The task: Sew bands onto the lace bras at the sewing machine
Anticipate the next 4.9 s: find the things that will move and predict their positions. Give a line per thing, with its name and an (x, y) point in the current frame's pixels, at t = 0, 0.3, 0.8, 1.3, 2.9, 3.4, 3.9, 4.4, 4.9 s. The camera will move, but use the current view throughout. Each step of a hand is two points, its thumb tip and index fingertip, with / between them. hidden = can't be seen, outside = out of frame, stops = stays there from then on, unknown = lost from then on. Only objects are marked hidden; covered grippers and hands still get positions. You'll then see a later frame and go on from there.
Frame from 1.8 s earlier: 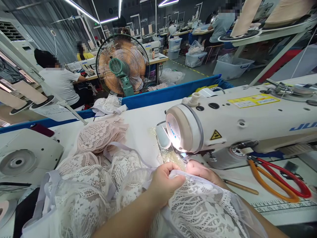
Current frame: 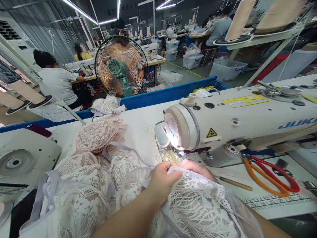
white lace bra with lavender band: (199, 205) (199, 204) (199, 204) (199, 206) (199, 214) (203, 216) stops
right hand: (184, 175)/(183, 178) (184, 175)/(183, 178) (185, 176)/(183, 179) (187, 172)/(182, 165) unknown

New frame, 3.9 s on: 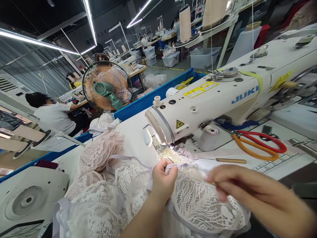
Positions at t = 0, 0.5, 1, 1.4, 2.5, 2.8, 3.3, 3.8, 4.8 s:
white lace bra with lavender band: (201, 200) (200, 200) (202, 200) (203, 200) (200, 199) (200, 199) (200, 205) (201, 208) (199, 213)
left hand: (175, 168)/(172, 172) (177, 167)/(176, 170) (177, 168)/(176, 170) (177, 168)/(176, 172) (178, 165)/(175, 169) (177, 167)/(176, 170) (180, 175)/(187, 175) (189, 182)/(193, 186) (189, 180)/(191, 190)

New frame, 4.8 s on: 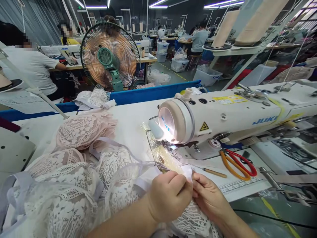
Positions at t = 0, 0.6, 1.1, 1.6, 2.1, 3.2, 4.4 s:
white lace bra with lavender band: (188, 215) (185, 212) (185, 210) (192, 215) (191, 217) (190, 216) (183, 207)
left hand: (187, 183)/(185, 192) (183, 184)/(183, 187) (177, 181)/(183, 182) (189, 189)/(187, 195) (190, 186)/(184, 195) (190, 185)/(186, 193) (178, 172)/(171, 183)
right hand: (190, 179)/(191, 187) (187, 176)/(186, 181) (189, 177)/(187, 182) (198, 189)/(195, 194) (200, 189)/(191, 187) (198, 186)/(193, 192) (187, 172)/(182, 175)

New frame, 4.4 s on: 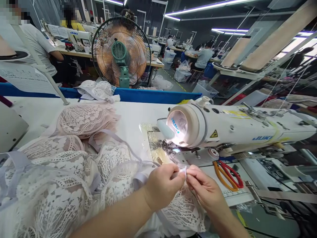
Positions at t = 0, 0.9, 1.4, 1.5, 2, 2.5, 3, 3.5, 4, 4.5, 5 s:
white lace bra with lavender band: (182, 208) (187, 206) (194, 210) (195, 211) (198, 213) (198, 214) (195, 209) (192, 208) (196, 212) (198, 214) (202, 215)
left hand: (181, 174)/(173, 183) (177, 175)/(187, 179) (174, 179)/(189, 180) (174, 179)/(190, 180) (177, 177)/(191, 179) (179, 176)/(189, 176) (179, 165)/(174, 169) (177, 165)/(175, 170) (178, 167)/(177, 171) (181, 172)/(181, 176) (184, 175)/(181, 177)
right hand: (187, 175)/(183, 178) (189, 179)/(188, 185) (193, 179)/(191, 187) (193, 179)/(192, 187) (193, 179)/(195, 188) (192, 174)/(190, 180) (191, 172)/(196, 184) (187, 169)/(190, 178) (189, 171)/(196, 183) (187, 173)/(196, 183) (196, 171)/(200, 182)

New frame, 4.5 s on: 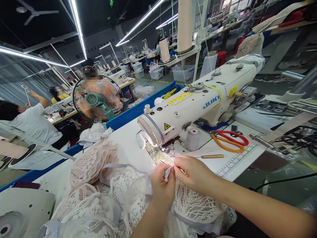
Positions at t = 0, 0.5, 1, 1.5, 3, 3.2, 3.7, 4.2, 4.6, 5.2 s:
white lace bra with lavender band: (197, 200) (200, 198) (200, 201) (199, 203) (202, 206) (202, 206) (199, 203) (198, 201) (190, 199) (178, 192)
left hand: (171, 169)/(174, 173) (175, 171)/(175, 173) (178, 173)/(177, 177) (178, 173)/(181, 175) (181, 174)/(179, 177) (181, 172)/(178, 175) (179, 170)/(176, 174) (176, 170)/(175, 173) (172, 174)/(170, 174) (157, 173)/(157, 173)
right hand: (177, 167)/(183, 173) (178, 163)/(187, 170) (178, 169)/(186, 172) (178, 168)/(185, 169) (189, 152)/(194, 156) (195, 146)/(201, 153) (215, 140)/(217, 147) (188, 162)/(187, 166) (176, 163)/(179, 169) (159, 167)/(162, 170)

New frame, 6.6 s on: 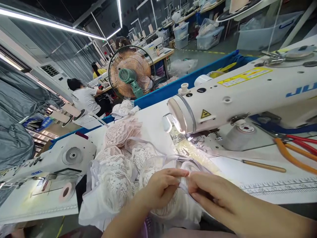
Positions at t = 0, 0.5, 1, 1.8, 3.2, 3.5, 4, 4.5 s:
white lace bra with lavender band: (186, 202) (180, 184) (176, 180) stops
left hand: (177, 185)/(181, 191) (171, 156)/(168, 157) (169, 154)/(165, 154) (166, 154)/(165, 154) (165, 154)/(166, 155) stops
right hand: (194, 193)/(199, 202) (179, 169)/(178, 178) (181, 162)/(180, 170) (181, 158)/(183, 167) (180, 155)/(180, 162) (184, 157)/(181, 162) (192, 163)/(183, 164) (190, 162)/(182, 161)

